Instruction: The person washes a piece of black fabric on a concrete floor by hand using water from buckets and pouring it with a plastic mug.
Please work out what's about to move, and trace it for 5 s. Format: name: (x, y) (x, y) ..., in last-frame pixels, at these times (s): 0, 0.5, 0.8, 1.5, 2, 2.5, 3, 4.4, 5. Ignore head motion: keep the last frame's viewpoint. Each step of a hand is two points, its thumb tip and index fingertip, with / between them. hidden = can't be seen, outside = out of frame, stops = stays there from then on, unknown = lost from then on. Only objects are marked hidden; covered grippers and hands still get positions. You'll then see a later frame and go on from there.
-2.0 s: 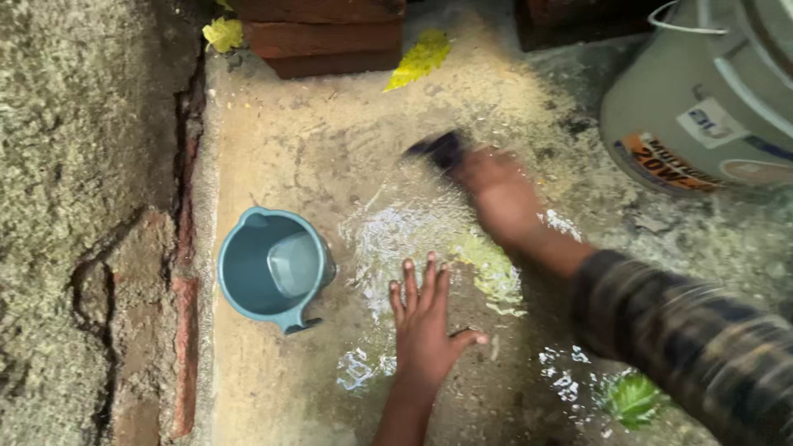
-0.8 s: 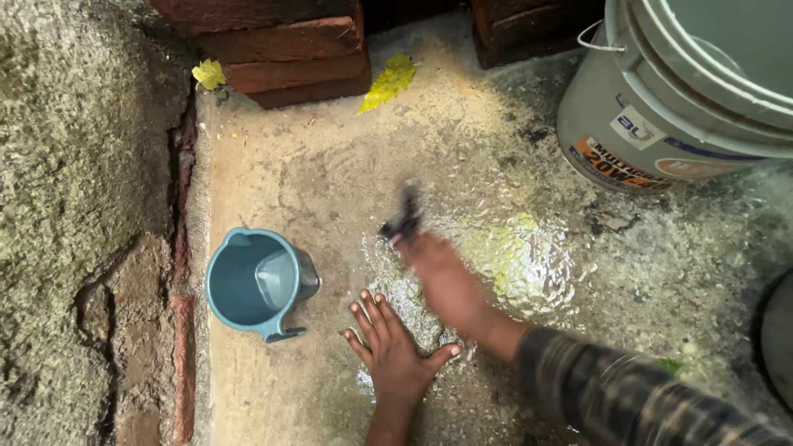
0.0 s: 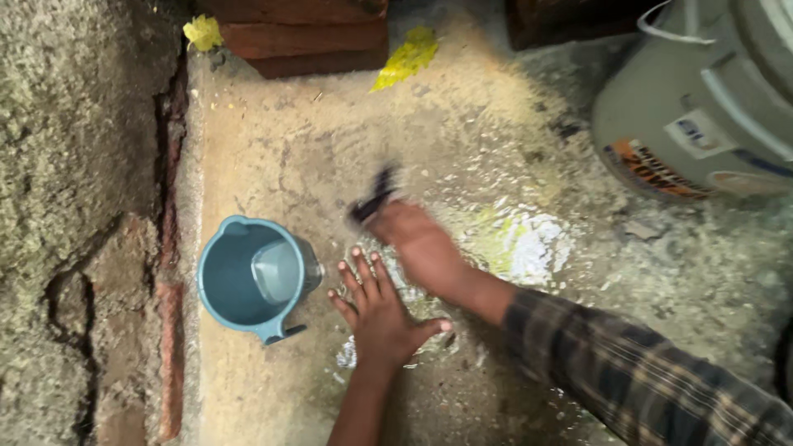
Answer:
black fabric: (373, 201) (449, 66) (281, 185) (363, 128) (492, 62) (440, 261) (437, 224) (486, 219) (582, 214)
left hand: (451, 328)/(367, 261) (456, 320)/(371, 253) (452, 320)/(375, 256) (457, 327)/(382, 256) (460, 319)/(378, 247) (453, 317)/(372, 243) (454, 318)/(373, 245) (455, 319)/(373, 241) (432, 332)/(405, 274)
right hand: (398, 242)/(376, 228) (457, 126)/(444, 92) (322, 208)/(286, 191) (360, 165)/(344, 147) (483, 107)/(486, 80) (486, 287)/(458, 261) (453, 267)/(440, 237) (483, 270)/(469, 240) (563, 262)/(556, 230)

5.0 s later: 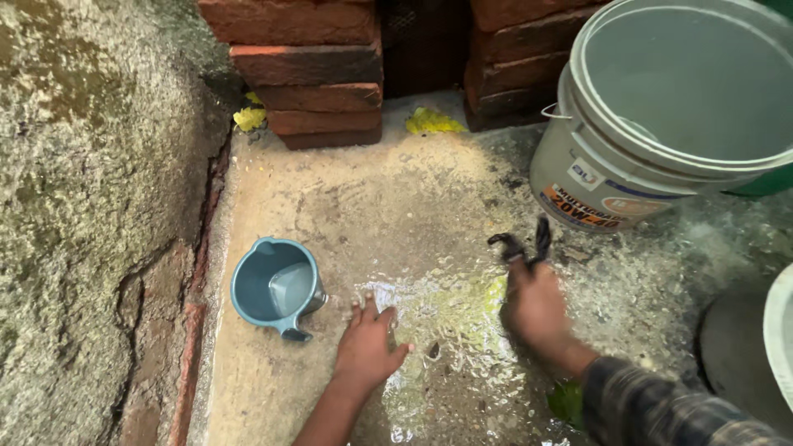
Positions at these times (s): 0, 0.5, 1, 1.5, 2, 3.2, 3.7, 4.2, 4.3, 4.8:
black fabric: (525, 251) (450, 330) (473, 327) (416, 329) (406, 326) hidden (440, 290) (417, 322) (413, 328) (439, 303)
left hand: (411, 352)/(389, 305) (408, 333)/(400, 307) (420, 294)/(442, 299) (391, 300)/(425, 307) (380, 354)/(384, 328) (368, 362)/(369, 336) (360, 375)/(363, 350) (362, 383)/(366, 358) (358, 385)/(361, 360) (304, 352)/(303, 337)
right hand: (515, 290)/(507, 265) (430, 314)/(410, 307) (474, 330)/(444, 308) (403, 346)/(403, 304) (410, 341)/(398, 317) (338, 443)/(333, 426) (445, 305)/(441, 287) (386, 425)/(372, 413) (438, 356)/(418, 337) (303, 404)/(308, 368)

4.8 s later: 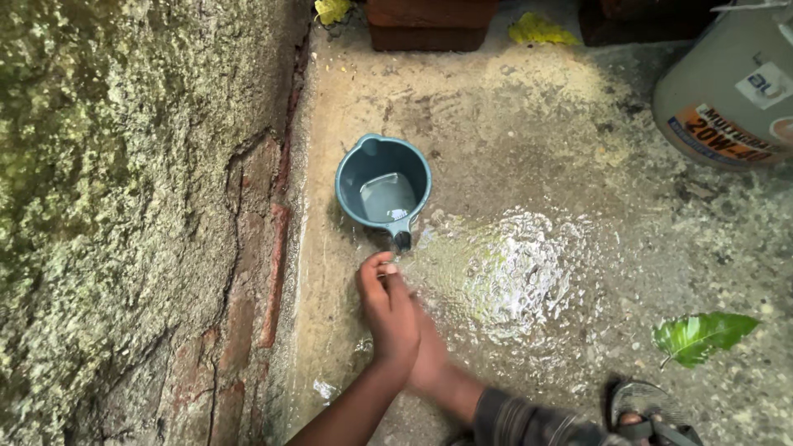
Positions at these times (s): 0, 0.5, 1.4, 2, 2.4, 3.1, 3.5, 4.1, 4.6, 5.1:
black fabric: (530, 235) (568, 206) (591, 208) (465, 282) (524, 267) (553, 228) (627, 284) (526, 280) (533, 271) (466, 315)
blue plastic mug: (384, 186) (384, 186) (384, 186) (384, 186) (385, 190) (442, 191) (516, 182) (576, 186) (623, 151) (393, 172)
left hand: (396, 268)/(392, 254) (377, 269)/(364, 254) (373, 261)/(349, 244) (363, 219)/(343, 214) (381, 216)/(376, 221) (415, 223)/(408, 207) (462, 209)/(455, 185) (486, 236)/(465, 178) (497, 219)/(467, 162) (372, 219)/(375, 219)
right hand: (387, 323)/(390, 289) (558, 231)/(558, 201) (581, 231)/(586, 200) (494, 304)/(469, 288) (530, 296)/(520, 269) (532, 228)/(551, 238) (569, 272)/(589, 279) (534, 244)/(497, 253) (546, 220)/(506, 230) (492, 311)/(468, 298)

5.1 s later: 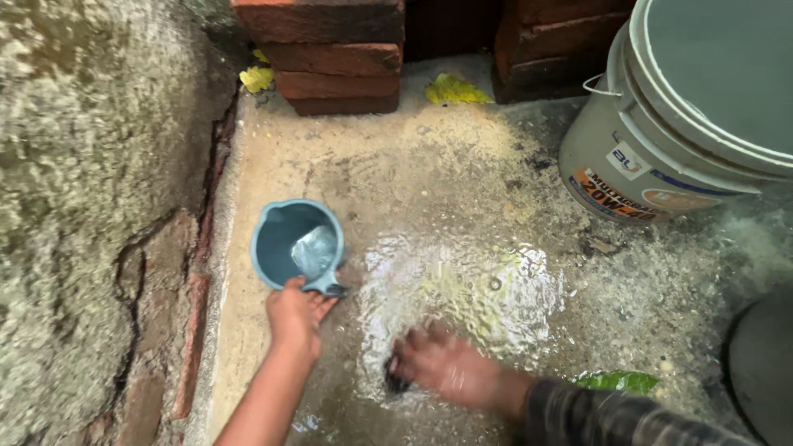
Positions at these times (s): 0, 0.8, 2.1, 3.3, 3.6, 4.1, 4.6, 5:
black fabric: (399, 369) (384, 326) (419, 272) (468, 276) (483, 294) (417, 347) (426, 315) (423, 353)
left hand: (304, 278)/(311, 275) (371, 343)/(371, 313) (400, 350)/(400, 310) (406, 376)/(409, 334) (408, 362)/(407, 334) (415, 335)/(413, 321) (395, 314)/(398, 329) (402, 301)/(406, 304)
right hand: (425, 365)/(401, 352) (411, 332)/(386, 321) (445, 318)/(428, 290) (503, 311)/(482, 282) (477, 308)/(493, 268) (437, 323)/(433, 310) (469, 293)/(466, 292) (484, 294)/(481, 283)

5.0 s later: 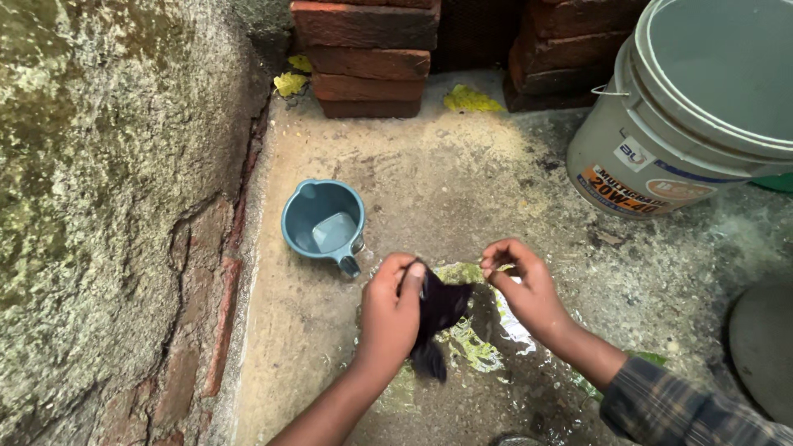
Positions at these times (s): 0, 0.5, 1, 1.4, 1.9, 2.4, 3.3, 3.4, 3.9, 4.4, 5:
black fabric: (437, 316) (445, 310) (456, 293) (453, 282) (476, 272) (453, 265) (425, 298) (417, 305) (449, 280) (477, 265) (448, 260)
left hand: (418, 269)/(421, 273) (445, 284)/(441, 245) (437, 311)/(426, 289) (458, 271)/(441, 267) (434, 287)/(411, 286) (414, 283)/(381, 277) (424, 283)/(432, 263) (436, 285)/(438, 268) (425, 292)/(409, 278) (420, 308)/(415, 303) (396, 319)/(395, 316)
right hand: (490, 268)/(486, 259) (462, 311)/(481, 313) (481, 283)/(531, 285) (476, 287)/(476, 271) (517, 252)/(502, 251) (515, 258)/(510, 260) (508, 269)/(505, 233) (479, 320)/(466, 251) (504, 251)/(486, 254) (498, 318)/(476, 293) (481, 250)/(467, 230)

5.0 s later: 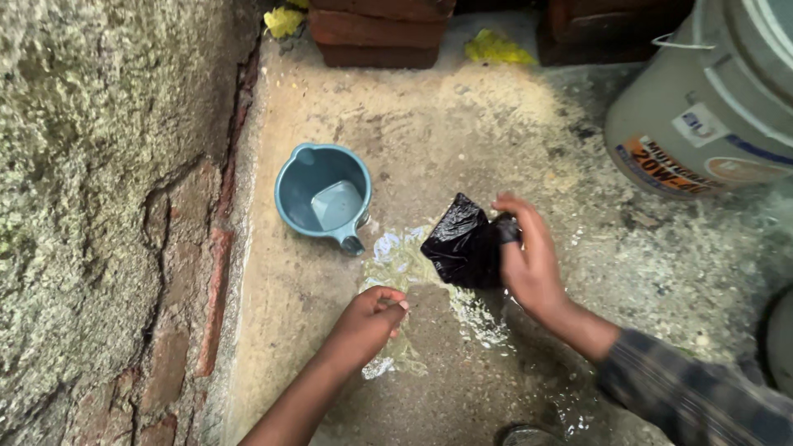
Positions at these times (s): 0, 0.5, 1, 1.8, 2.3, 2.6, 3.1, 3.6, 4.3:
black fabric: (468, 245) (457, 285) (489, 287) (544, 267) (596, 210) (462, 271) (480, 245) (496, 237) (490, 242)
blue plastic mug: (323, 193) (323, 193) (323, 193) (323, 193) (323, 193) (323, 193) (315, 213) (341, 381) (313, 342)
left hand: (405, 307)/(403, 301) (417, 300)/(421, 293) (426, 301)/(429, 290) (438, 304)/(438, 293) (402, 297)/(403, 289) (317, 250)/(309, 245) (310, 240)/(291, 201) (300, 376)/(294, 328) (309, 317)/(325, 321)
right hand: (508, 236)/(493, 212) (484, 322)/(457, 304) (471, 338)/(460, 300) (515, 317)/(516, 279) (571, 254)/(563, 227) (463, 333)/(444, 301) (481, 292)/(455, 268) (487, 284)/(474, 244) (482, 291)/(459, 255)

